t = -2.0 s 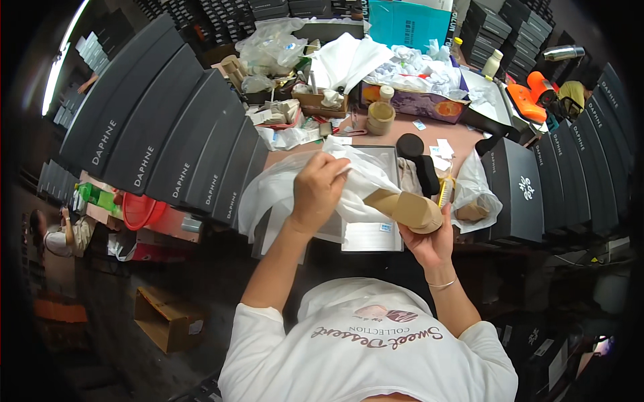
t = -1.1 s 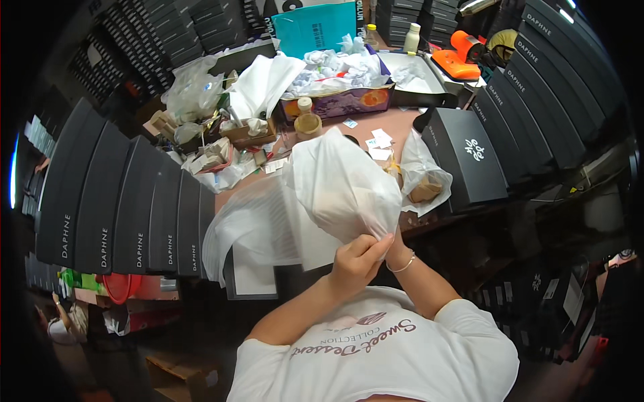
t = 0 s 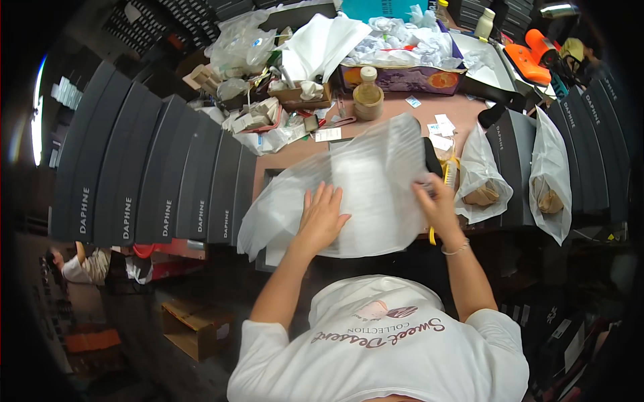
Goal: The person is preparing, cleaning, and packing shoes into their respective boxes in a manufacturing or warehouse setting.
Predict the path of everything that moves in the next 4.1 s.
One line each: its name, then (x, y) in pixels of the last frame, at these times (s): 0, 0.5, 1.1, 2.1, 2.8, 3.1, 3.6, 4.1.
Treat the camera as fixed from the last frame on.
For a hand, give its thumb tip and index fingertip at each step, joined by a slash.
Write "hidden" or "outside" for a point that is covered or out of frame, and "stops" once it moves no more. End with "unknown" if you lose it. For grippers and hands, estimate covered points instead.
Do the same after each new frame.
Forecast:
tan shoe wrapped in white bag: (480, 179) (480, 179) (480, 179) (480, 179) (480, 179) (495, 167) (384, 134) (484, 173)
striped translucent tissue paper: (342, 196) (373, 194) (365, 196) (360, 195) (395, 193) stops
left hand: (350, 216)/(342, 189) (381, 204)/(381, 188) (335, 208)/(314, 196) (287, 233)/(291, 232) (352, 217)/(346, 196) (388, 187)/(384, 171) (392, 180)/(381, 154) (303, 210)/(283, 200)
right hand: (415, 187)/(416, 182) (467, 189)/(473, 169) (366, 223)/(352, 195) (361, 225)/(350, 198) (475, 178)/(465, 150) (512, 127)/(508, 122) (444, 221)/(431, 201) (489, 200)/(463, 176)

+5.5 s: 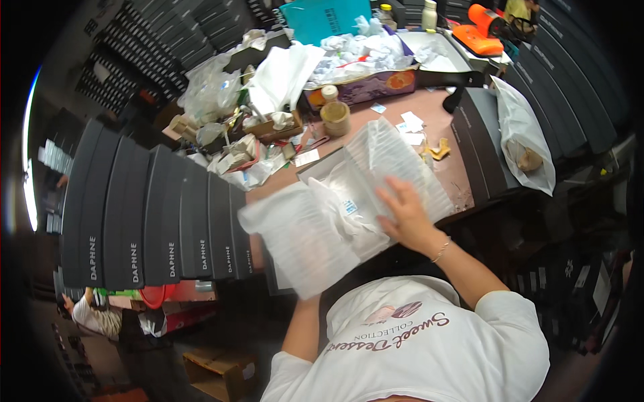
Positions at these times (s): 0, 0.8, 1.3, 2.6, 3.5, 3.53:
tan heeled shoe: (525, 155) (508, 144) (493, 136) (352, 197) hidden hidden
white shoe dust bag: (521, 136) (518, 131) (495, 133) (353, 191) hidden hidden
striped translucent tissue paper: (337, 213) (368, 194) (382, 177) stops
dark gray shoebox lid: (277, 266) (277, 266) (277, 266) (277, 266) (264, 222) (257, 217)
left hand: (333, 246)/(326, 232) (359, 215)/(351, 201) (404, 169)/(424, 171) (362, 192)/(334, 185) (276, 243)/(275, 244) (262, 238)/(266, 239)
right hand: (384, 218)/(381, 190) (526, 114)/(519, 102) (512, 87)/(502, 74) (373, 231)/(382, 199) (342, 228)/(335, 199) (342, 233)/(334, 204)

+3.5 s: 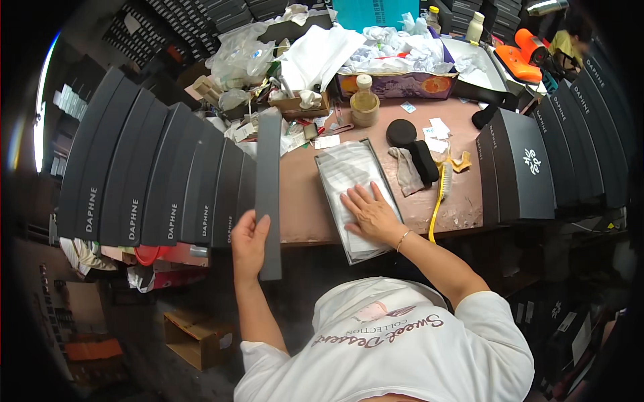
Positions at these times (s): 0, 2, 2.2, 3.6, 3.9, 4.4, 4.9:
dark gray shoebox lid: (269, 196) (545, 159) stops
black cup with gold lid: hidden hidden (529, 101) (535, 91) (501, 59) (372, 262) (360, 297)
left hand: (267, 216)/(272, 218) (349, 195)/(335, 176) (349, 200)/(333, 179) (342, 211)/(328, 190) (352, 200)/(330, 177) (385, 283)/(353, 242) (338, 326)/(374, 271)
right hand: (348, 225)/(345, 195) (505, 109)/(501, 92) (523, 60)/(523, 55) (542, 91)/(546, 84) (518, 81)/(519, 63) (382, 301)/(387, 246) (400, 306)/(353, 299)

